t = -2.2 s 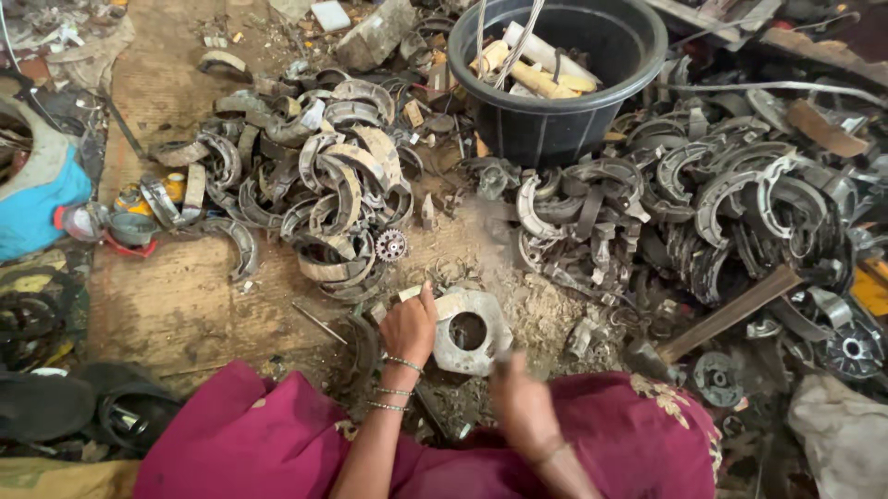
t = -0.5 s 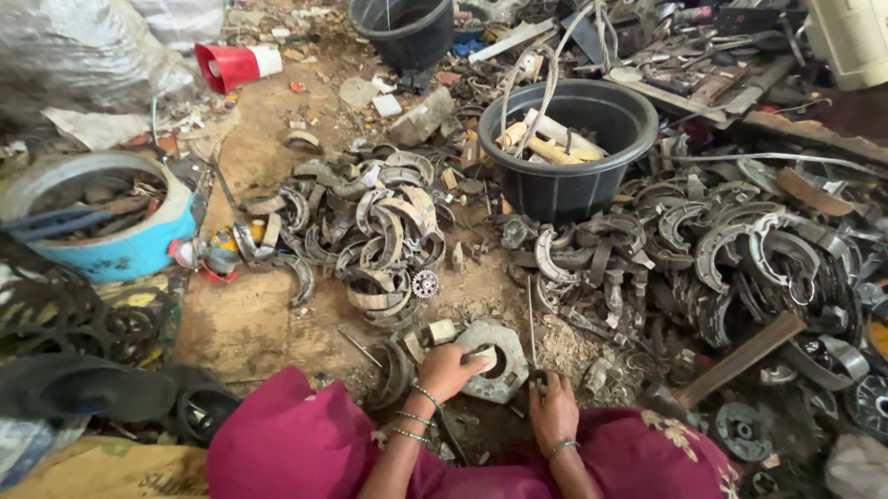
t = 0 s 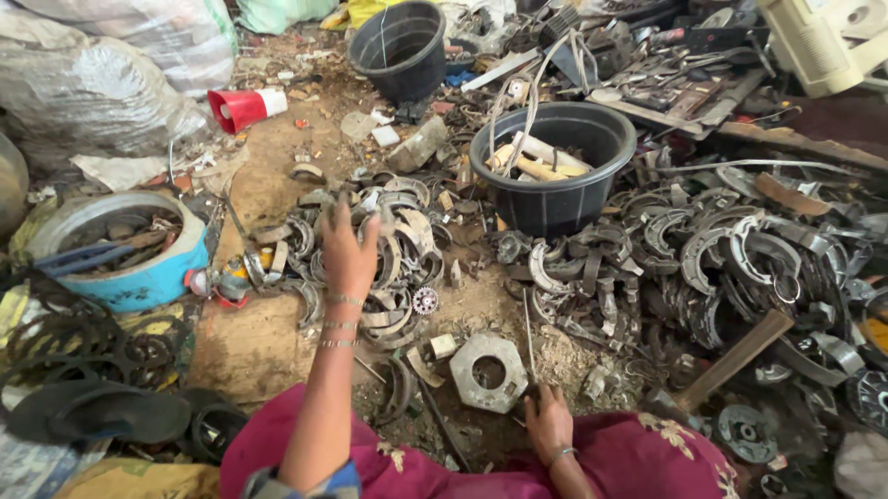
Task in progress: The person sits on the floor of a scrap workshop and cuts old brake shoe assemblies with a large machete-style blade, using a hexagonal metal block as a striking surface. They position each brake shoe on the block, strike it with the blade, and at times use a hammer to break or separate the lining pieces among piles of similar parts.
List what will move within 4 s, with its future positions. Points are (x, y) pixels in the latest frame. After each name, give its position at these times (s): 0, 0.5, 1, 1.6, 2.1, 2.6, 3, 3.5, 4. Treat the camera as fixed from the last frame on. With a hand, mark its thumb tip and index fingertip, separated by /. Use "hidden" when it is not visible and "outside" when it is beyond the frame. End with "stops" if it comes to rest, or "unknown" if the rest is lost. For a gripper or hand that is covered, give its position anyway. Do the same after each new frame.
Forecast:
machete-style blade with metal handle: (530, 349) (530, 350) (531, 368) stops
left hand: (378, 224)/(349, 202) (441, 346)/(426, 316) (433, 366)/(424, 343) (465, 378)/(456, 354) (475, 386)/(465, 367) (516, 414)/(501, 405) (549, 452)/(542, 454) outside/(596, 487) outside
right hand: (521, 385)/(536, 367) (520, 389)/(533, 370) (574, 425)/(583, 405) outside outside (676, 485)/(691, 467) (643, 450)/(658, 429) (610, 466)/(623, 444) (584, 490)/(594, 467)

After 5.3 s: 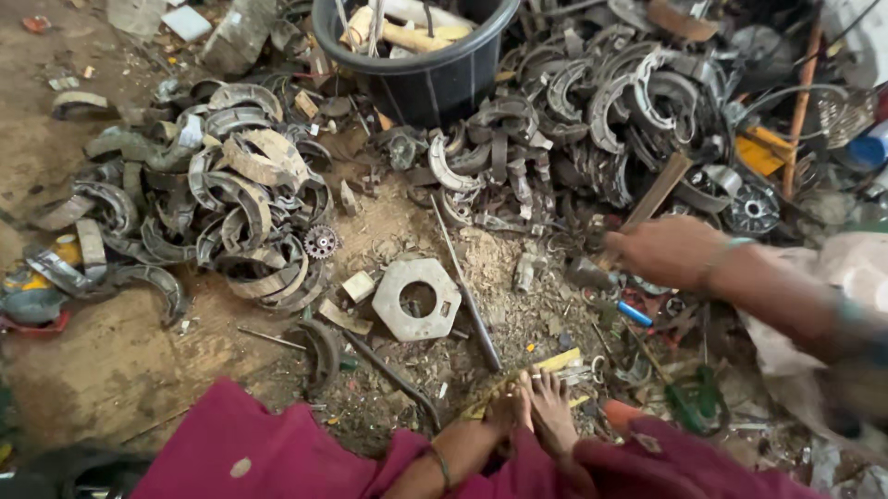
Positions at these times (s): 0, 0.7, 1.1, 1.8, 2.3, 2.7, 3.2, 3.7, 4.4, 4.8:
machete-style blade with metal handle: (462, 281) (462, 281) (462, 281) (464, 277) (480, 278) stops
wooden-handled hammer: (640, 218) (640, 218) (640, 218) (640, 218) (640, 218) (648, 216) (648, 266) (514, 284) (515, 276) (498, 292)
curved grey brake shoe: (506, 226) (506, 226) (480, 316) (414, 291) (409, 291) (411, 292) (434, 295) (432, 292) (436, 293) (440, 294)
left hand: (512, 425)/(513, 408) (448, 328)/(437, 307) (458, 343)/(447, 302) (411, 326)/(393, 303) (406, 330)/(389, 306) (410, 328)/(395, 303) (434, 338)/(423, 311) (438, 336)/(426, 310) (438, 337)/(425, 314) (440, 338)/(431, 318)
right hand: (624, 266)/(621, 251) (531, 224)/(538, 227) (503, 265)/(488, 283) (473, 323)/(484, 286) (583, 263)/(582, 252) (621, 251)/(619, 244) (637, 283)/(658, 267) (524, 289)/(516, 298) (520, 280)/(523, 290) (505, 295)/(508, 303)

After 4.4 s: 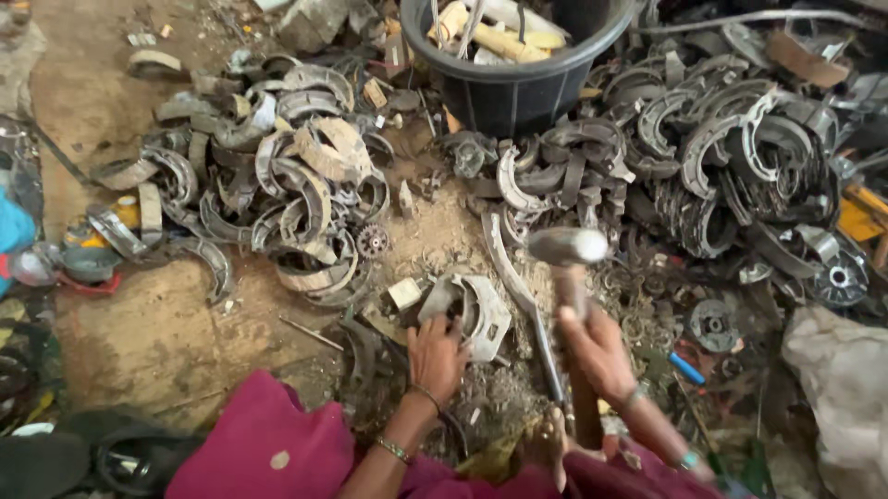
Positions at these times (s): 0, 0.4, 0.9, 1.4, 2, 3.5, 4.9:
wooden-handled hammer: (574, 316) (550, 327) (713, 283) (577, 329) (541, 335) (537, 336) (549, 318)
right hand: (566, 310)/(565, 319) (545, 321)/(545, 328) (673, 319)/(645, 299) (571, 322)/(567, 334) (533, 334)/(535, 347) (537, 340)/(540, 344) (544, 327)/(548, 324)

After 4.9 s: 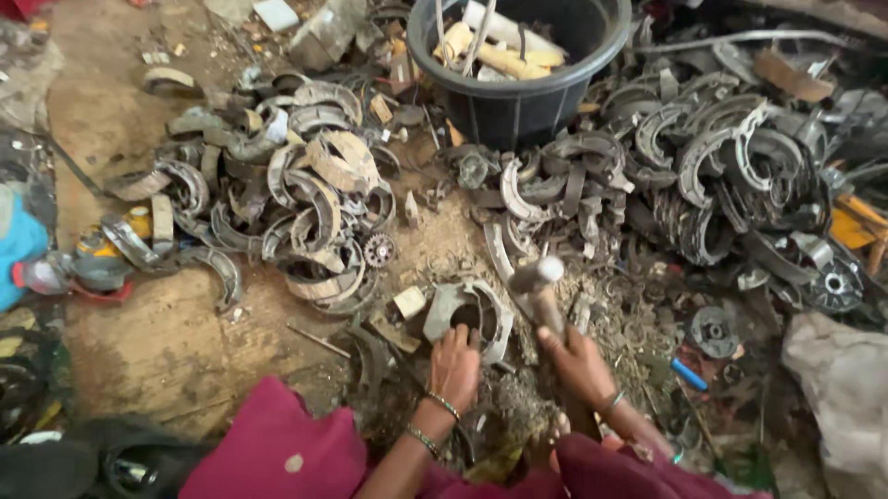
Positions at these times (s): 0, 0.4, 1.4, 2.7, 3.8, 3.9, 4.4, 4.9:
wooden-handled hammer: (552, 326) (696, 319) (552, 350) (619, 351) (581, 341) (671, 327) (551, 358) (593, 362)
left hand: (473, 351)/(474, 333) (482, 364)/(473, 338) (474, 350)/(474, 335) (483, 358)/(475, 333) (479, 347)/(479, 323) (479, 353)/(477, 325) (476, 347)/(473, 322) (478, 346)/(467, 310)
right hand: (547, 336)/(551, 333) (644, 348)/(629, 325) (546, 355)/(553, 359) (573, 363)/(574, 350) (583, 356)/(580, 350) (647, 350)/(628, 333) (542, 368)/(548, 371) (583, 365)/(584, 382)

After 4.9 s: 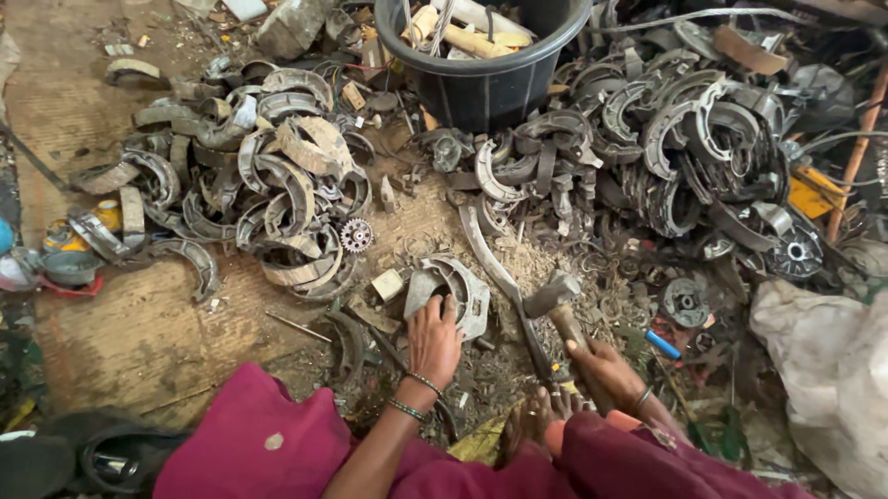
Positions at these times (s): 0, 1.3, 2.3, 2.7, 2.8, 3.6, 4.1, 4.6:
curved grey brake shoe: (455, 281) (453, 280) (453, 280) (453, 280) (453, 280) (448, 282) (449, 282) (449, 322)
left hand: (461, 330)/(449, 295) (510, 447)/(477, 450) (497, 474)/(482, 473) (512, 459)/(488, 463) (513, 458)/(489, 461) (464, 336)/(442, 327) (441, 310)/(428, 310) (413, 282)/(411, 325)
right hand: (563, 342)/(566, 360) (597, 377)/(591, 346) (608, 391)/(596, 367) (617, 398)/(600, 376) (626, 387)/(609, 366) (572, 363)/(580, 334) (564, 389)/(584, 350) (571, 396)/(589, 356)

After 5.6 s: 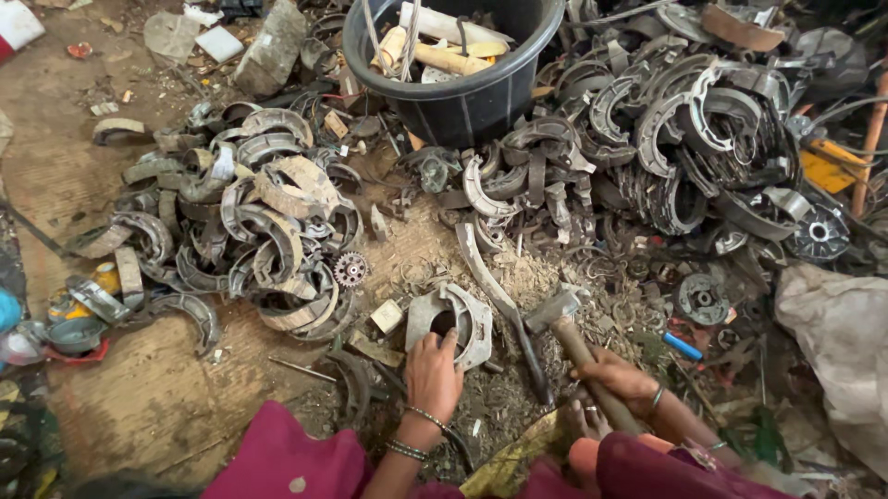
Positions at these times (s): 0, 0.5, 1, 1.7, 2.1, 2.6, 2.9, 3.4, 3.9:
machete-style blade with metal handle: (509, 308) (509, 308) (509, 308) (509, 308) (509, 308) (509, 308) (507, 305) (511, 246) (503, 296)
wooden-handled hammer: (584, 360) (626, 278) (561, 311) (573, 334) (626, 350) stops
curved grey brake shoe: (461, 313) (462, 314) (458, 313) (456, 312) (446, 310) (441, 305) (438, 303) (440, 303) (432, 299)
left hand: (463, 367)/(450, 332) (467, 365)/(455, 333) (463, 367)/(452, 338) (464, 363)/(451, 333) (459, 349)/(442, 321) (433, 321)/(420, 306) (436, 325)/(427, 301) (440, 328)/(427, 306) (437, 324)/(423, 311)
right hand: (568, 366)/(568, 358) (603, 308)/(612, 286) (548, 322)/(558, 302) (563, 341)/(573, 338) (604, 343)/(615, 356) (560, 333)/(567, 322) (519, 360)/(537, 332) (552, 333)/(549, 335) (532, 342)/(543, 339)

